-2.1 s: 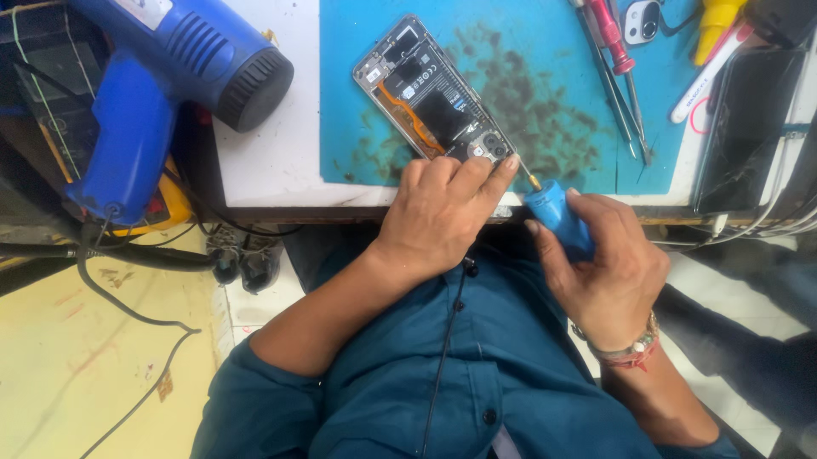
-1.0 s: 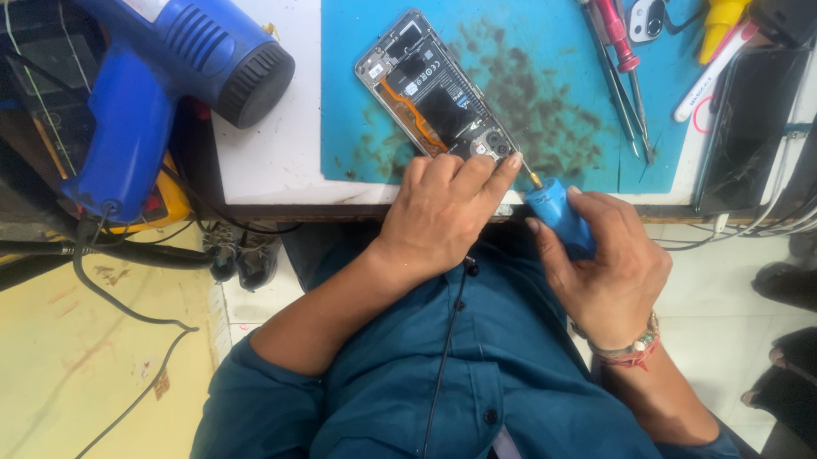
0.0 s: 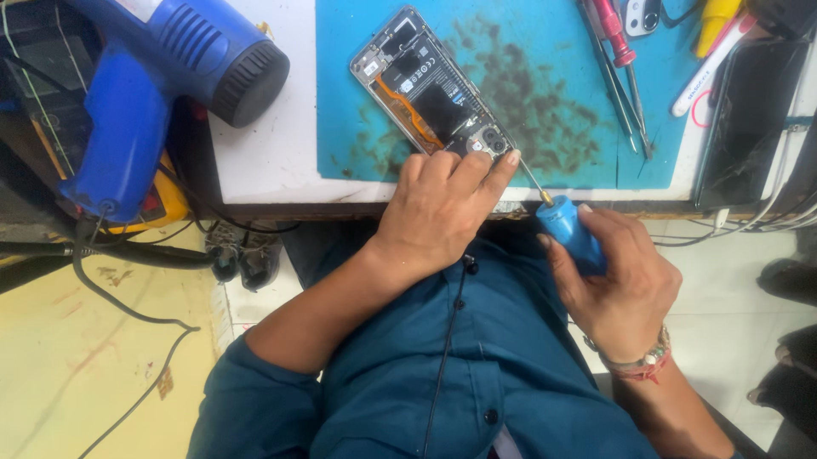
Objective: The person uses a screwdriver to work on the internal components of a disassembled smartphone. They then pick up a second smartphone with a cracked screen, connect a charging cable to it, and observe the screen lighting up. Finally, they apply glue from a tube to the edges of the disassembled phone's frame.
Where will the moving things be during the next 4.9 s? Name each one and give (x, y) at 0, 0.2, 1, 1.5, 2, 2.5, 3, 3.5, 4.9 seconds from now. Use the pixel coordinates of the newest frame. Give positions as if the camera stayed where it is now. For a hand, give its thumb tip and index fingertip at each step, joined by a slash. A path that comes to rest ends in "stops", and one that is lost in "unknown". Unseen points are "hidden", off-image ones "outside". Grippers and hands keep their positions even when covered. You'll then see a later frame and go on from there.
disassembled smartphone with exposed battery: (431, 93) (431, 95) (432, 98) (430, 96) (433, 97) (407, 93) (414, 87) stops
blue electric screwdriver tool: (573, 236) (574, 240) (570, 237) (568, 235) (573, 232) (586, 230) (553, 223) (549, 234) (546, 234)
left hand: (482, 193)/(513, 151) (482, 193)/(513, 151) (481, 195)/(513, 152) (480, 194)/(513, 152) (480, 196)/(514, 154) (418, 193)/(379, 121) (398, 183)/(382, 107) (397, 180)/(376, 104) (395, 181)/(376, 104)
right hand: (547, 237)/(586, 210) (547, 242)/(588, 216) (544, 237)/(582, 211) (544, 237)/(582, 211) (547, 235)/(590, 210) (553, 233)/(596, 202) (526, 234)/(554, 203) (533, 245)/(547, 208) (532, 247)/(542, 208)

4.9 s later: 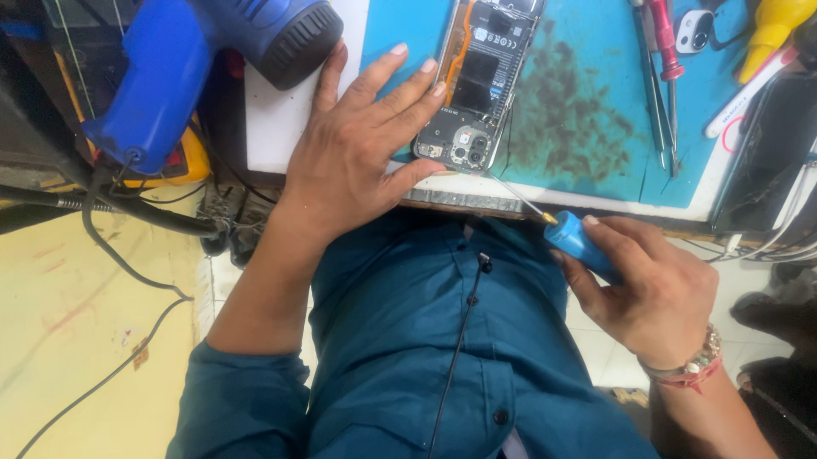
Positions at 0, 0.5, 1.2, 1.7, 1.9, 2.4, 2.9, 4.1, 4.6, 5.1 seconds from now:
disassembled smartphone with exposed battery: (479, 77) (482, 77) (482, 80) (510, 70) (517, 83) (506, 88) (517, 81) (554, 105) (536, 100) (535, 101)
blue electric screwdriver tool: (586, 247) (577, 241) (550, 223) (620, 225) (602, 242) (523, 238) (519, 240) (621, 253) (603, 256) (601, 260)
left hand: (445, 172)/(441, 89) (446, 172)/(443, 89) (447, 175)/(440, 86) (447, 160)/(456, 64) (478, 106)/(475, 6) (455, 96)/(423, 29) (511, 71)/(486, 57) (524, 185)/(544, 111) (535, 190)/(520, 124) (531, 191)/(520, 126)
right hand: (568, 259)/(587, 221) (560, 248)/(579, 218) (534, 234)/(557, 201) (594, 229)/(633, 204) (590, 244)/(610, 201) (500, 255)/(522, 195) (500, 256)/(519, 197) (592, 263)/(629, 227) (579, 259)/(618, 230) (583, 264)/(616, 234)

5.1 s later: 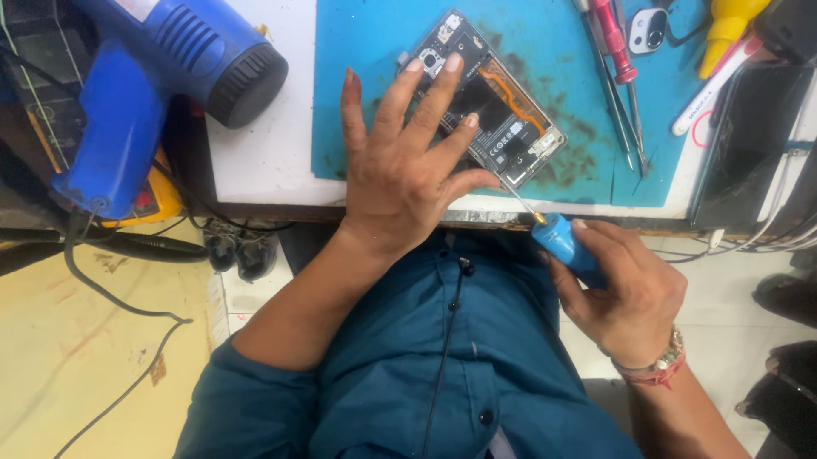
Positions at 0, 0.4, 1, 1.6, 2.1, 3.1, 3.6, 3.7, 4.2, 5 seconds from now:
disassembled smartphone with exposed battery: (484, 102) (486, 100) (486, 100) (485, 99) (485, 99) (484, 102) (485, 102) (485, 101) (484, 101) (500, 108)
blue electric screwdriver tool: (569, 251) (572, 251) (577, 257) (588, 266) (590, 267) (607, 272) (609, 267) (624, 257) (618, 260) (443, 223)
left hand: (491, 190)/(471, 128) (492, 188)/(472, 128) (493, 188)/(474, 128) (493, 184)/(474, 124) (492, 184)/(473, 124) (496, 184)/(474, 125) (492, 185)/(473, 126) (492, 186)/(473, 126) (491, 186)/(472, 126) (467, 211)/(462, 148)
right hand: (554, 257)/(580, 225) (555, 259)/(583, 226) (561, 264)/(586, 230) (573, 274)/(597, 242) (575, 274)/(600, 241) (589, 275)/(618, 244) (590, 269)/(620, 240) (600, 260)/(637, 234) (594, 262)/(630, 236) (638, 222)/(679, 199)

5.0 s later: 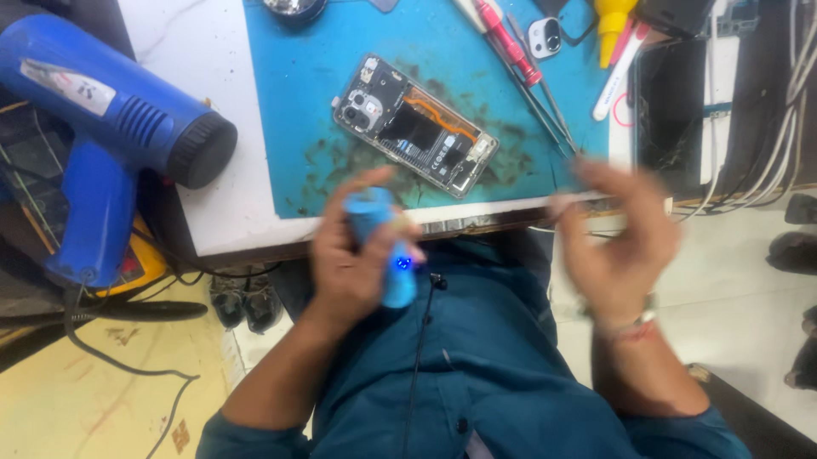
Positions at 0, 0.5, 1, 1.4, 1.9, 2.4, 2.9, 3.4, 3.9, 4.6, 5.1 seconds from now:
blue electric screwdriver tool: (379, 238) (278, 196) (283, 192) (268, 170) stops
black smartphone with cracked screen: (671, 112) (659, 115) (659, 114) (656, 115) (670, 131) (568, 125) (558, 126) stops
white charging cable: hidden hidden hidden hidden hidden (597, 228) (582, 224) stops
left hand: (394, 223)/(382, 170) (282, 165)/(264, 127) (301, 162)/(263, 112) (302, 158)/(226, 97) (471, 232)/(457, 172) (584, 199)/(587, 165) (582, 188)/(581, 163) stops
right hand: (556, 204)/(584, 175) (621, 137)/(694, 114) (621, 143)/(695, 114) (618, 138)/(689, 112) (626, 167)/(712, 134) (622, 211)/(627, 192) (579, 229)/(572, 228) (576, 226)/(574, 223) stops

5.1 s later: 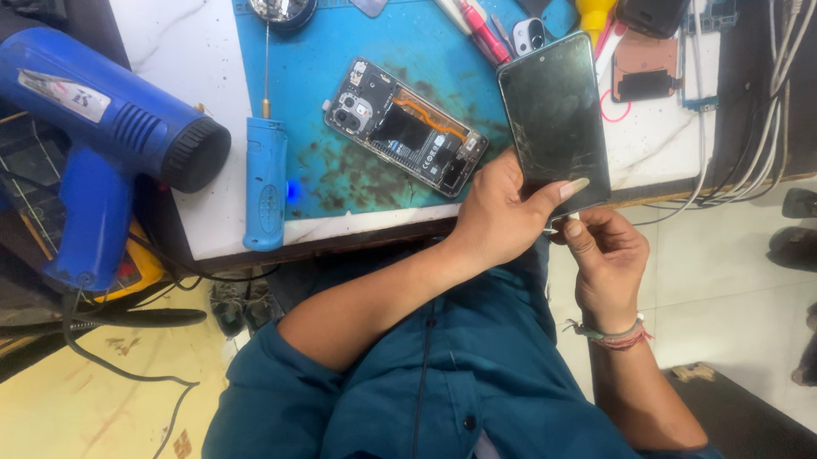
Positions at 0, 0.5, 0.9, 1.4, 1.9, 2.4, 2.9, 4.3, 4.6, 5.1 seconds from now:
black smartphone with cracked screen: (554, 125) (554, 125) (556, 127) (563, 131) (572, 131) (573, 130) (570, 131) (572, 130) (566, 129) (554, 122)
left hand: (572, 184)/(572, 160) (573, 183)/(573, 161) (572, 173)/(579, 163) (576, 174)/(581, 171) (584, 184)/(586, 164) (581, 185)/(583, 163) (579, 186)/(581, 165) (580, 183)/(574, 165) (581, 180)/(575, 164) (575, 166)/(577, 149)
right hand: (570, 223)/(568, 217) (570, 223)/(568, 218) (571, 226)/(568, 216) (573, 235)/(565, 225) (583, 233)/(572, 227) (580, 215)/(569, 235) (578, 215)/(569, 236) (578, 217)/(570, 233) (572, 221)/(567, 226) (576, 224)/(569, 226)

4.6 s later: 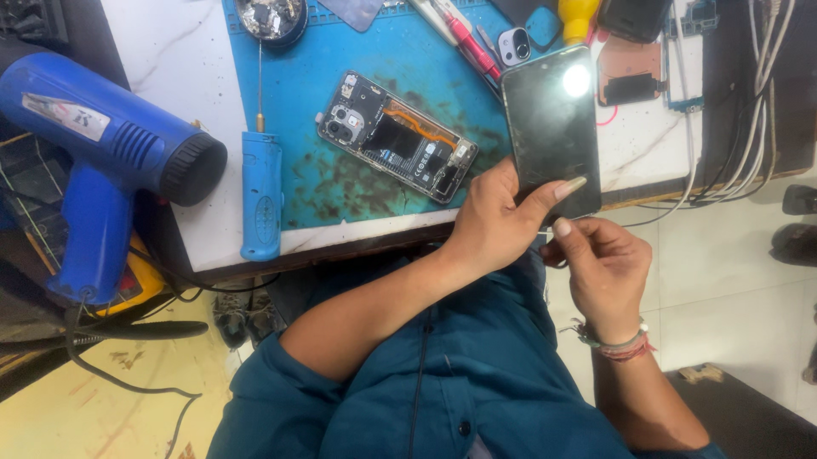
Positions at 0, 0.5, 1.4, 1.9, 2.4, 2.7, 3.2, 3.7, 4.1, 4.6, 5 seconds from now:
right hand: (561, 225)/(556, 230) (565, 228)/(558, 230) (570, 224)/(550, 229) (569, 222)/(552, 238) (565, 218)/(553, 204) (561, 222)/(552, 208) (556, 245)/(552, 216) (551, 249)/(552, 220) (549, 249)/(551, 223) stops

